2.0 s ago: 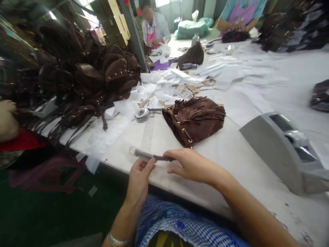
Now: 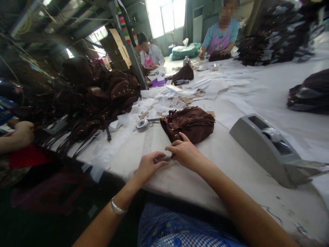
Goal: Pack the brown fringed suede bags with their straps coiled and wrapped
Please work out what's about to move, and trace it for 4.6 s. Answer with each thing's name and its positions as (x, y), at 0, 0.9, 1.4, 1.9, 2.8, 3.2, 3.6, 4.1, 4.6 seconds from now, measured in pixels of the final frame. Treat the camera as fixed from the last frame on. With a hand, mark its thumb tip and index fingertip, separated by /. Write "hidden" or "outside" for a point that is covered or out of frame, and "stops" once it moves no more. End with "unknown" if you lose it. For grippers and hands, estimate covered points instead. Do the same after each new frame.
brown strap in translucent wrap: (168, 158) (162, 161) (168, 158) (170, 157) (151, 169) (144, 177) (142, 177) (148, 175) (154, 169)
left hand: (167, 162)/(166, 156) (156, 166)/(154, 159) (167, 161)/(168, 157) (173, 158)/(174, 154) (134, 180)/(137, 169) (132, 173)/(138, 165) (132, 179)/(131, 175) (146, 168)/(143, 165) (150, 167)/(151, 159)
right hand: (173, 155)/(166, 151) (175, 154)/(169, 155) (176, 155)/(169, 153) (178, 158)/(168, 152) (172, 157)/(165, 154) (153, 176)/(151, 177) (152, 177)/(148, 175) (153, 178)/(150, 175) (162, 170)/(160, 167)

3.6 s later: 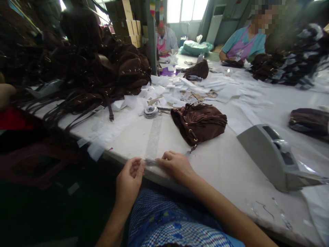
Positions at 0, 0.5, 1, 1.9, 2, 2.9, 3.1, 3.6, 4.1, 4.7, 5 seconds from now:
brown strap in translucent wrap: (152, 163) (157, 162) (165, 157) (170, 160) (170, 160) (167, 158) (168, 157) (168, 160) (171, 159) (172, 140) (188, 124)
left hand: (142, 163)/(139, 159) (156, 155)/(153, 151) (161, 155)/(162, 147) (169, 155)/(172, 162) (170, 155)/(171, 161) (170, 156)/(169, 154) (169, 151)/(173, 152) (173, 166)/(168, 159) (167, 160)/(171, 160) (166, 135)/(168, 134) (183, 132)/(182, 127)
right hand: (161, 164)/(156, 162) (162, 165)/(158, 163) (173, 159)/(170, 157) (176, 161)/(173, 160) (177, 161)/(174, 160) (175, 160)/(169, 158) (175, 159)/(170, 157) (173, 160)/(170, 157) (175, 161)/(171, 157) (173, 147)/(173, 144) (188, 128)/(187, 131)

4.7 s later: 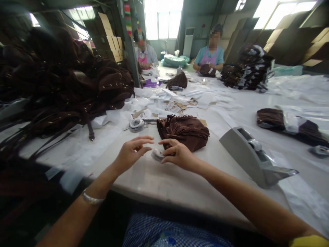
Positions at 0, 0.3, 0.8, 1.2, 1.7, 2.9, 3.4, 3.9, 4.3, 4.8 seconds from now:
brown strap in translucent wrap: (158, 154) (171, 136) (181, 135) (178, 135) (172, 138) (167, 148) (167, 148) (165, 140) (171, 140) (176, 142)
small cardboard strip: hidden hidden hidden hidden hidden hidden hidden (173, 103) (186, 143) (182, 142)
left hand: (152, 151)/(154, 149) (167, 146)/(166, 140) (180, 142)/(181, 136) (178, 142)/(172, 137) (170, 145)/(163, 140) (166, 154)/(167, 151) (167, 153)/(168, 151) (165, 146)/(166, 144) (171, 146)/(170, 141) (178, 149)/(174, 142)
right hand: (160, 162)/(159, 158) (172, 142)/(171, 144) (185, 137)/(178, 136) (178, 142)/(174, 140) (173, 146)/(173, 140) (173, 113)/(172, 111) (167, 119)/(167, 118) (178, 107)/(175, 106) (193, 144)/(187, 142) (180, 146)/(177, 143)

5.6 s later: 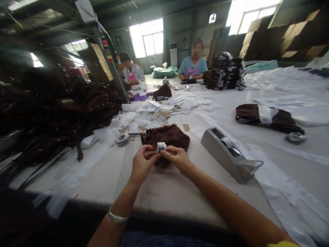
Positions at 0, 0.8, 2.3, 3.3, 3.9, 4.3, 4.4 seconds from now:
left hand: (161, 154)/(154, 148) (161, 155)/(159, 150) (160, 157)/(160, 158) (157, 157)/(158, 152) (156, 155)/(156, 152) (159, 154)/(159, 148) (160, 156)/(160, 149)
right hand: (162, 152)/(160, 150) (161, 153)/(160, 149) (156, 157)/(158, 154) (160, 156)/(159, 152) (161, 156)/(162, 153) (163, 153)/(165, 150) (163, 152)/(165, 150)

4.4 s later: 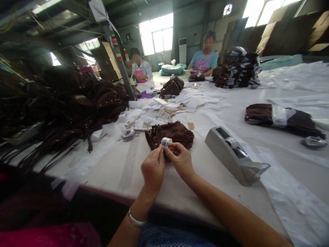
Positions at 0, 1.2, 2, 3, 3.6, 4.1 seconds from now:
brown strap in translucent wrap: (166, 143) (165, 142) (165, 145) (159, 145) stops
piece of clear tape: hidden hidden (262, 155) (166, 142) hidden hidden
right hand: (165, 148)/(167, 146) (178, 147)/(177, 144) (274, 160)/(267, 159) (166, 152)/(164, 140) (173, 152)/(165, 139) (173, 152)/(164, 139)

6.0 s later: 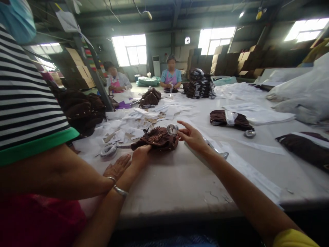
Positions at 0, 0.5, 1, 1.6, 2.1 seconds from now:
brown fringed suede bag: (158, 139) (158, 146) (163, 164) (161, 160) (163, 151)
brown strap in translucent wrap: (172, 130) (126, 166) stops
left hand: (149, 151)/(154, 150) (146, 147)/(152, 149) (150, 132)/(149, 128) (152, 181)/(145, 167) (153, 152)/(146, 144)
right hand: (177, 133)/(177, 122) (170, 133)/(170, 129) (185, 178)/(181, 177) (187, 178)/(183, 165) (181, 148)/(182, 142)

